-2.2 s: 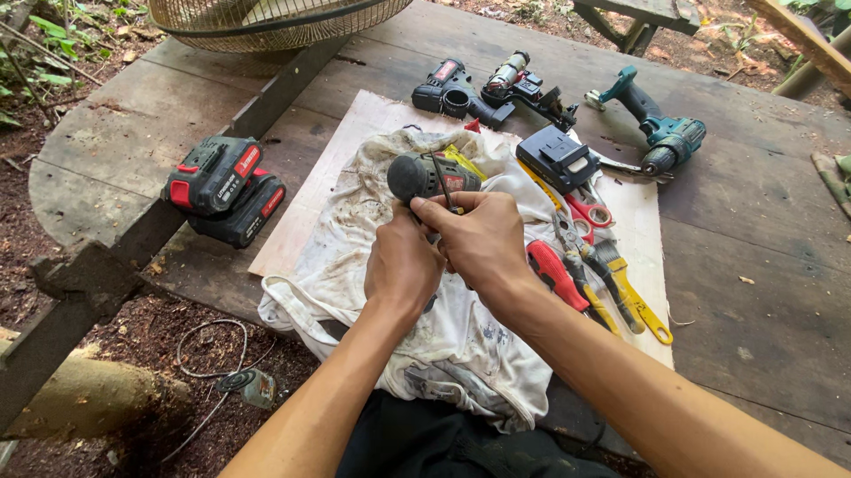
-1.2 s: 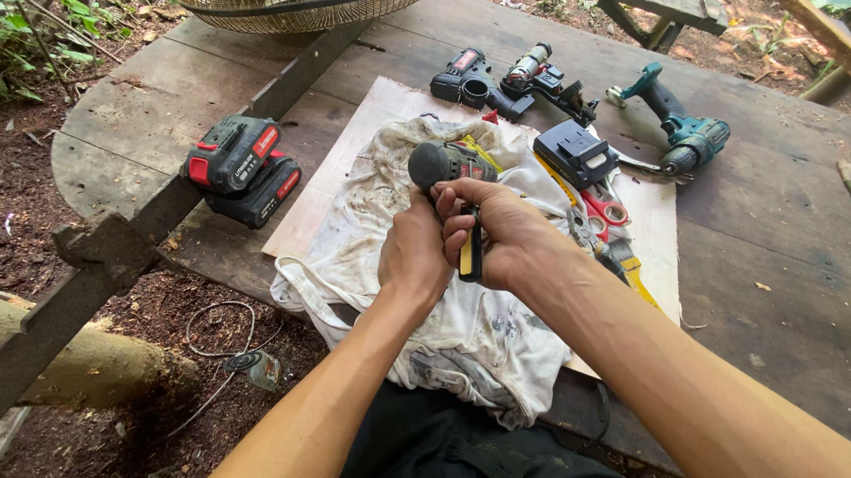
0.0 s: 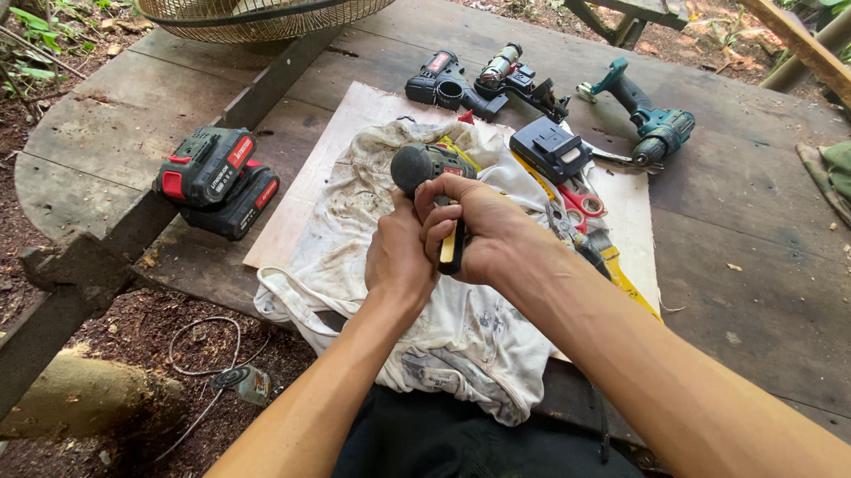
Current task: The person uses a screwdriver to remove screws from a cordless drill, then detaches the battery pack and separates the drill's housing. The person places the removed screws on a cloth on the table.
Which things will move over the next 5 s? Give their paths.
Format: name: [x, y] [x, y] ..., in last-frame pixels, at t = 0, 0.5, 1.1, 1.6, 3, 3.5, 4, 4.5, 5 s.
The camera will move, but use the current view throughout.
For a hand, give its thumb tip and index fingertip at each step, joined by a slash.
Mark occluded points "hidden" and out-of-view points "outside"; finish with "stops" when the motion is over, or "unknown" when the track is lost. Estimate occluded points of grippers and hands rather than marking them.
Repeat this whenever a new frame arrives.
dark grey cordless drill: [425, 169] [429, 170] [423, 185] [419, 201] [416, 188] [418, 196] [417, 195] [418, 193] [423, 190]
black and yellow screwdriver: [452, 239] [455, 246] [466, 189] [467, 189] [462, 195] [459, 190] [458, 190] [458, 208] [478, 202]
left hand: [412, 194]/[430, 221] [420, 198]/[423, 221] [450, 223]/[410, 182] [405, 183]/[400, 143] [404, 177]/[379, 140] [401, 182]/[383, 141] [396, 186]/[388, 145] [397, 181]/[383, 141] [405, 183]/[383, 148]
right hand: [434, 183]/[443, 182] [428, 190]/[429, 195] [427, 194]/[430, 140] [430, 190]/[440, 142] [427, 193]/[433, 144] [422, 184]/[437, 142] [427, 181]/[448, 157] [453, 221]/[436, 194] [469, 208]/[457, 195]

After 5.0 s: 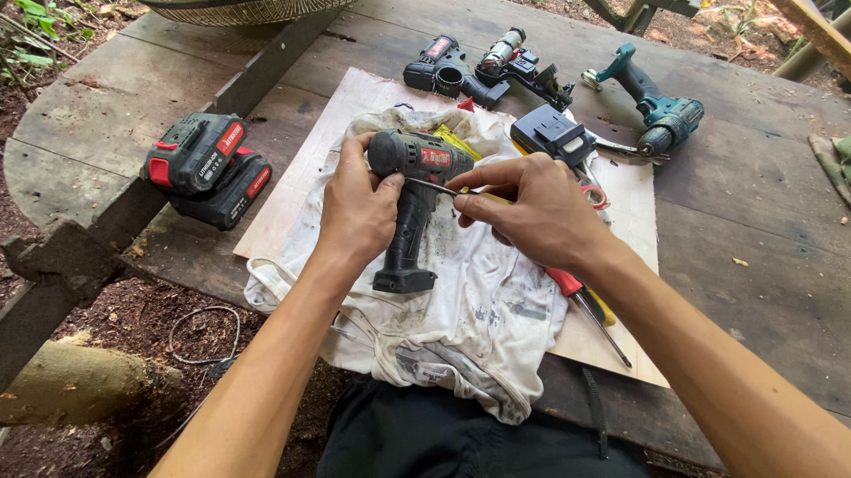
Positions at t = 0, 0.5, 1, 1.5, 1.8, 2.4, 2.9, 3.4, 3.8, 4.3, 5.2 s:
dark grey cordless drill: [416, 183] [418, 179] [418, 178] [419, 180] [418, 180] [420, 180] [419, 180] [418, 182] [419, 180] [408, 173] [420, 161]
black and yellow screwdriver: [471, 195] [470, 188] [461, 179] [452, 179] [468, 182] [475, 182] [471, 182] [473, 185] [478, 194] [438, 175] [432, 239]
left hand: [397, 176]/[375, 140] [394, 169]/[381, 130] [400, 170]/[385, 131] [398, 169]/[384, 131] [398, 169]/[385, 129] [398, 169]/[385, 129] [397, 167]/[382, 129] [393, 171]/[386, 129] [394, 170]/[388, 131] stops
right hand: [461, 201]/[450, 187] [458, 191]/[448, 185] [460, 174]/[459, 173] [464, 181]/[484, 193] [445, 203]/[447, 167] [444, 200]/[454, 165] [447, 204]/[455, 167] [459, 200]/[456, 172] [459, 200]/[465, 181] [416, 175]/[424, 166] [421, 168]/[423, 177]

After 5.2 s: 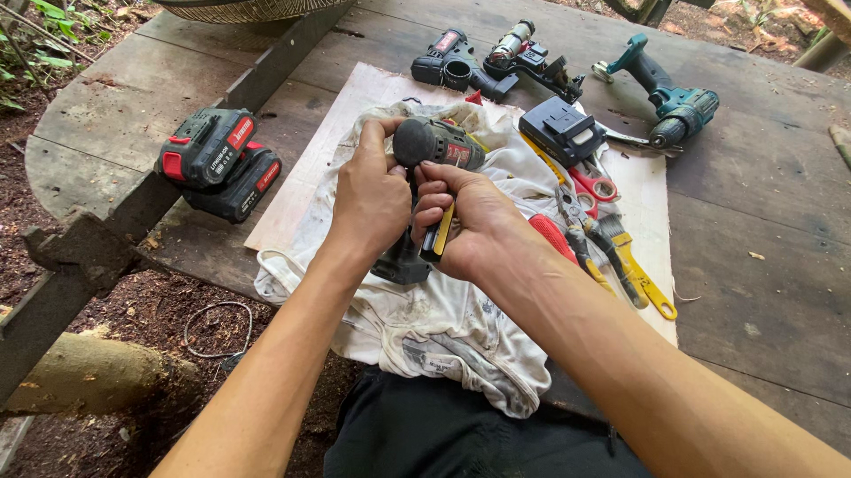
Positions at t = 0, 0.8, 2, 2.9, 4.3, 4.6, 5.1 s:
dark grey cordless drill: [425, 153] [426, 160] [446, 132] [434, 127] [430, 136] [390, 114] [398, 142]
black and yellow screwdriver: [437, 231] [464, 200] [476, 218] [481, 206] [477, 214] [468, 175] [448, 167]
left hand: [396, 164]/[398, 125] [413, 162]/[396, 125] [414, 194]/[414, 115] [408, 190]/[412, 116] [425, 183]/[406, 127] [405, 162]/[368, 95] [411, 189]/[393, 142]
right hand: [427, 160]/[429, 169] [431, 169]/[433, 183] [485, 168]/[456, 162] [505, 166]/[479, 163] [458, 174]/[459, 182] [458, 183]/[452, 171] [449, 169]/[441, 171]

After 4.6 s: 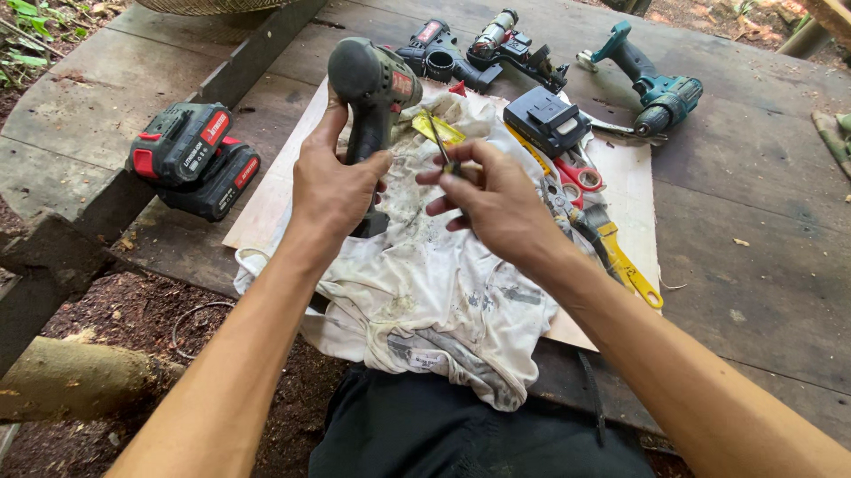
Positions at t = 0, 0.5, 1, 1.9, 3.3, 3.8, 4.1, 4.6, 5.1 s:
dark grey cordless drill: [371, 106] [381, 135] [384, 137] [388, 135] [400, 130] [401, 131] [385, 121] [403, 121] [402, 113]
black and yellow screwdriver: [452, 169] [430, 160] [450, 157] [462, 146] [478, 185] [476, 193] [496, 190] [463, 188] [456, 192]
left hand: [388, 156]/[349, 86] [394, 184]/[376, 135] [394, 188]/[376, 140] [395, 187]/[372, 129] [356, 181]/[347, 97] [364, 185]/[356, 110] [397, 165]/[369, 100] [403, 172]/[377, 107] [398, 169]/[376, 105]
right hand: [442, 176]/[437, 164] [431, 162]/[424, 165] [436, 161]/[432, 144] [449, 166]/[451, 130] [462, 191]/[470, 173] [460, 200]/[461, 189] [465, 189]/[478, 182] [440, 126]/[435, 136] [440, 115]/[429, 132]

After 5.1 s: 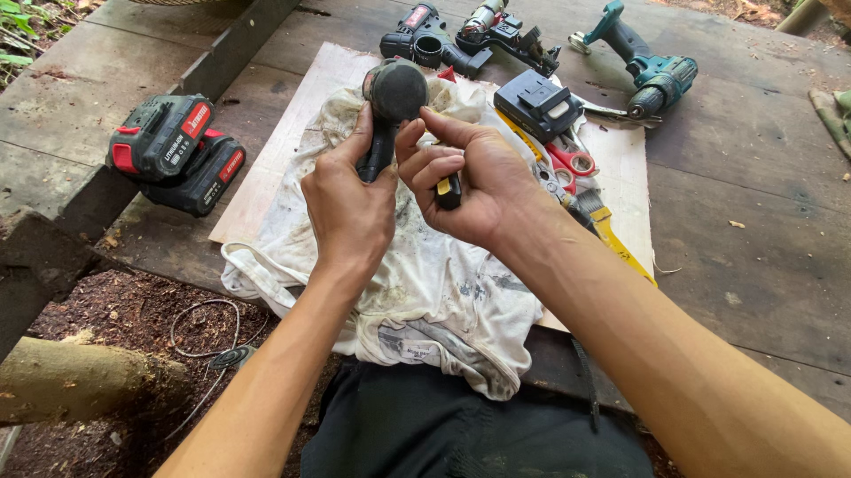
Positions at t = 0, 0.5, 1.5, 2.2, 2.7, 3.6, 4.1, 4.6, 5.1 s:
dark grey cordless drill: [391, 106] [392, 108] [369, 122] [371, 133] [371, 126] [380, 123] stops
black and yellow screwdriver: [448, 186] [450, 193] [475, 174] [435, 145] [424, 117] [431, 82] [432, 86] [436, 108] [442, 115]
left hand: [388, 164]/[365, 98] [393, 166]/[366, 96] [395, 148]/[374, 137] [382, 167]/[371, 154] [380, 167]/[327, 86] [398, 151]/[339, 83] [399, 149]/[341, 78] [400, 155]/[344, 84] [397, 150]/[368, 95]
right hand: [430, 107]/[419, 125] [432, 121]/[439, 131] [463, 174]/[449, 156] [431, 152]/[422, 127] [429, 126]/[418, 101] [437, 74]/[437, 74] [444, 55]/[438, 102] [439, 86]/[429, 102] [449, 101]/[424, 106]

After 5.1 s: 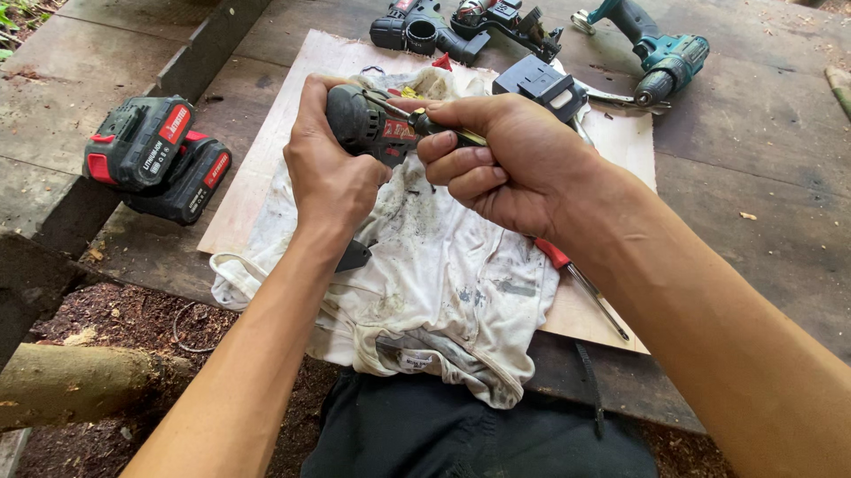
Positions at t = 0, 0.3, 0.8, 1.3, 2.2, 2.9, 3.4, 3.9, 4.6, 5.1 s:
black and yellow screwdriver: [428, 123] [428, 123] [424, 119] [410, 111] [401, 115] [412, 110] [448, 116] [443, 132] [450, 116] [452, 121]
left hand: [383, 159]/[349, 102] [388, 156]/[362, 96] [380, 157]/[363, 89] [382, 160]/[366, 88] [385, 158]/[369, 93] [377, 163]/[364, 92] [387, 165]/[357, 91] [390, 160]/[360, 95] [394, 155]/[362, 90] [386, 157]/[364, 88]
right hand: [435, 109]/[408, 114] [443, 107]/[424, 122] [437, 102]/[418, 115] [418, 125]/[399, 105] [414, 127]/[392, 98] [429, 120]/[410, 108] [489, 77]/[442, 104] [420, 130]/[414, 89] [449, 87]/[430, 70] [423, 126]/[417, 90]

